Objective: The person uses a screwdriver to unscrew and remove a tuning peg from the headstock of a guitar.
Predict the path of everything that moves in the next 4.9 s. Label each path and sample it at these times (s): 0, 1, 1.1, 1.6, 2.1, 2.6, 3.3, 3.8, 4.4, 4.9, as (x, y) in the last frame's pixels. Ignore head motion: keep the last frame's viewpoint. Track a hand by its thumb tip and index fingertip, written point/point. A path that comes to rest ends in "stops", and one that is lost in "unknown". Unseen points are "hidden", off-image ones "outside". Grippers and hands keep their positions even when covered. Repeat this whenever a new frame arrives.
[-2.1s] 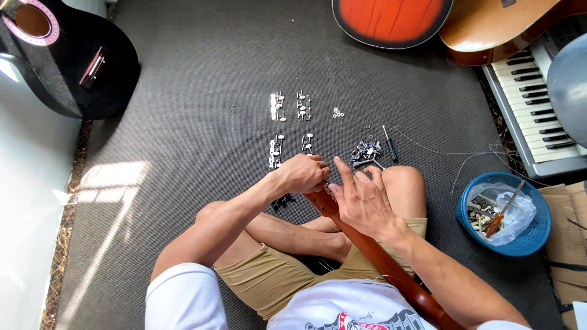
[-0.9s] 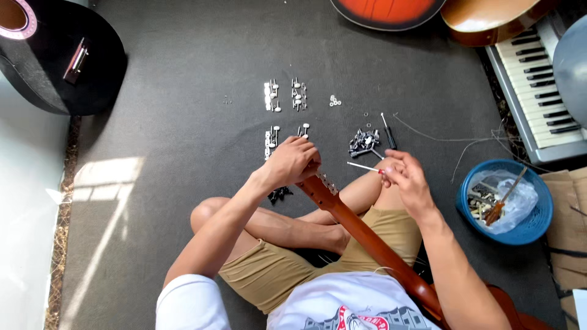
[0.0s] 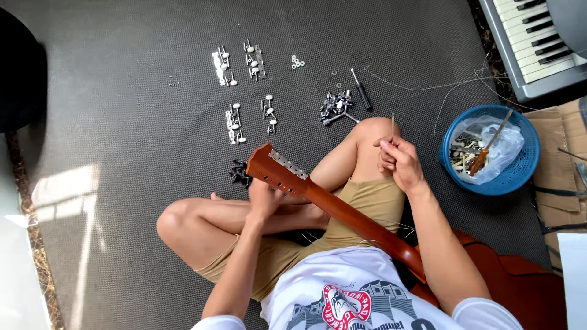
reddish-brown acoustic guitar: (402, 251) (402, 251) (402, 251) (402, 251) (402, 251) (402, 251) (402, 251) (402, 251) (397, 240) (395, 234)
small red-handled screwdriver: (393, 136) (398, 136) (398, 136) (397, 137) (401, 135) (395, 124) (396, 121) (387, 125) (347, 160) (323, 181)
left hand: (280, 176)/(276, 173) (339, 192)/(336, 189) (343, 194)/(341, 192) (345, 199)/(346, 193) (334, 190)/(330, 186) (260, 151)/(257, 149) (264, 115)/(257, 111) (226, 117)/(227, 115) (290, 172)/(292, 157) (294, 174)/(295, 169)
right hand: (382, 143)/(375, 143) (385, 142)/(379, 142) (384, 141)/(379, 142) (383, 141)/(378, 142) (386, 141)/(381, 142) (381, 133)/(376, 134) (382, 130)/(377, 133) (387, 127)/(381, 130) (346, 163)/(343, 155) (318, 181)/(316, 179)

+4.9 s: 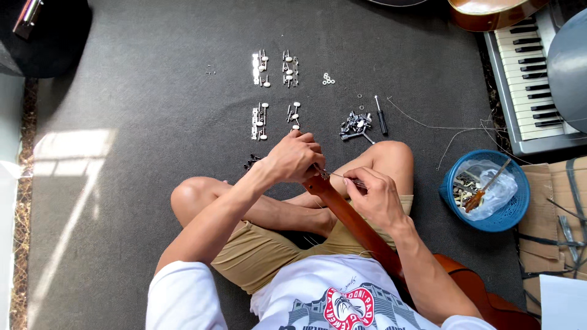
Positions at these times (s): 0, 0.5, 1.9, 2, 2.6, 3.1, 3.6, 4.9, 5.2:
reddish-brown acoustic guitar: (387, 258) (387, 257) (394, 262) (394, 262) (406, 265) stops
small red-handled screwdriver: (350, 181) (349, 179) (330, 180) (329, 181) (334, 180) (331, 178) (339, 176) (326, 178) (332, 175)
left hand: (318, 173)/(320, 169) (318, 174)/(318, 167) (315, 172)/(320, 170) (317, 174)/(322, 169) (329, 170)/(313, 165) (330, 165)/(314, 165) (321, 173)/(319, 169) (319, 166)/(313, 159) (319, 169)/(312, 163)
right hand: (346, 179)/(343, 178) (343, 179)/(341, 178) (334, 186)/(333, 176) (333, 185)/(334, 179) (330, 184)/(329, 183) (344, 194)/(334, 180) (336, 181)/(332, 177) (333, 185)/(340, 178) (336, 178)/(331, 179)

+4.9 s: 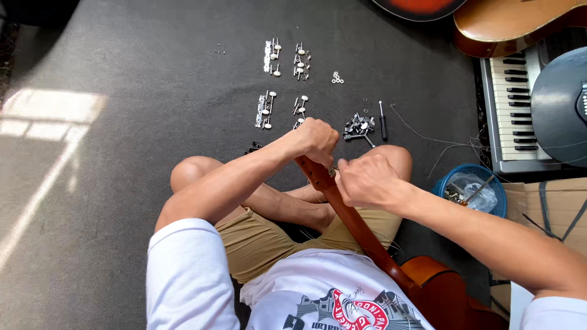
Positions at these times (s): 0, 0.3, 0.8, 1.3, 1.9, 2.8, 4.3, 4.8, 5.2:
left hand: (327, 158)/(321, 150) (329, 160)/(321, 153) (330, 162)/(322, 154) (329, 161)/(322, 155) (330, 162)/(330, 157) (326, 164)/(332, 164) (328, 159)/(325, 158) (326, 158)/(321, 157) (327, 160)/(323, 154)
right hand: (345, 176)/(350, 170) (348, 170)/(340, 170) (345, 174)/(336, 173) (349, 181)/(348, 172) (347, 185)/(346, 176) (351, 175)/(349, 175) (347, 170)/(341, 166) (357, 181)/(339, 165) (344, 171)/(337, 166)

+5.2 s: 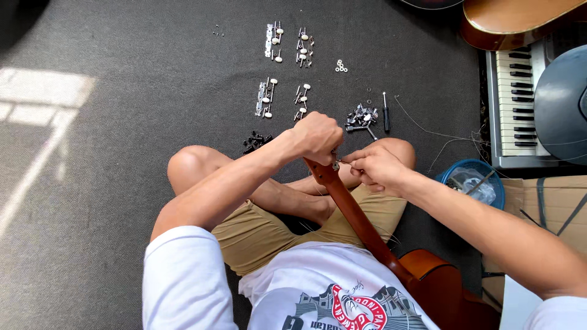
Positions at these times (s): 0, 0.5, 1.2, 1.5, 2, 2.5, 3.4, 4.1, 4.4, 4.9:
right hand: (349, 166)/(341, 161) (358, 181)/(344, 161) (352, 166)/(340, 166) (357, 184)/(340, 163) (351, 166)/(342, 163) (349, 167)/(340, 167) (353, 177)/(347, 168) (351, 174)/(340, 170) (351, 175)/(352, 170) (349, 176)/(343, 171)

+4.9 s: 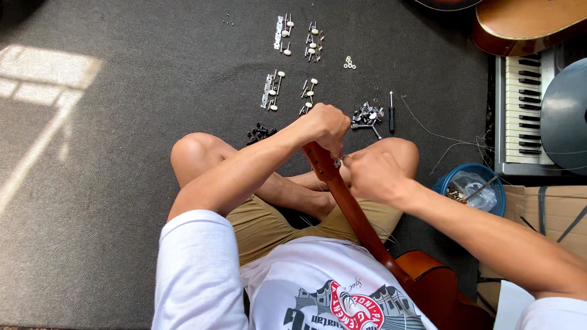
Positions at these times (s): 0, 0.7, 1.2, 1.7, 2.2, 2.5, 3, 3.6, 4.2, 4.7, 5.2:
small red-handled screwdriver: (344, 161) (362, 164) (362, 168) (350, 168) (350, 164) (354, 165) (361, 169) (351, 164) (360, 163) stops
left hand: (336, 151)/(331, 141) (336, 156)/(339, 155) stops
right hand: (354, 172)/(348, 167) (365, 167)/(357, 156) (367, 163)/(365, 163) (358, 172)/(351, 167) (362, 175)/(355, 170) (360, 171)/(354, 160) (364, 169)/(364, 158) (359, 172)/(352, 166) (364, 161)/(362, 158) (361, 169)/(356, 164) (362, 173)/(362, 169)

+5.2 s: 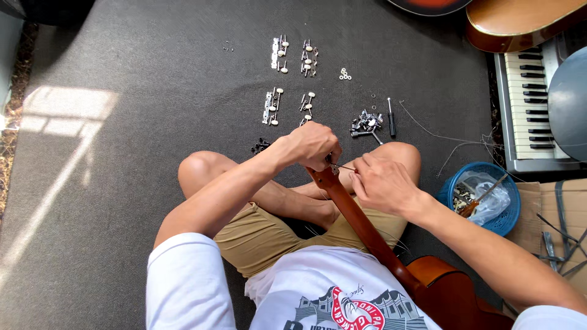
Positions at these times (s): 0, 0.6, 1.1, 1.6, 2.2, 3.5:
small red-handled screwdriver: (353, 170) (354, 169) (349, 167) (340, 167) (352, 167) (350, 170)
right hand: (357, 176)/(357, 172) (360, 176)/(360, 171) (350, 168)/(346, 165) (354, 178)/(338, 169) (354, 170)/(346, 170) (353, 174)/(355, 174)

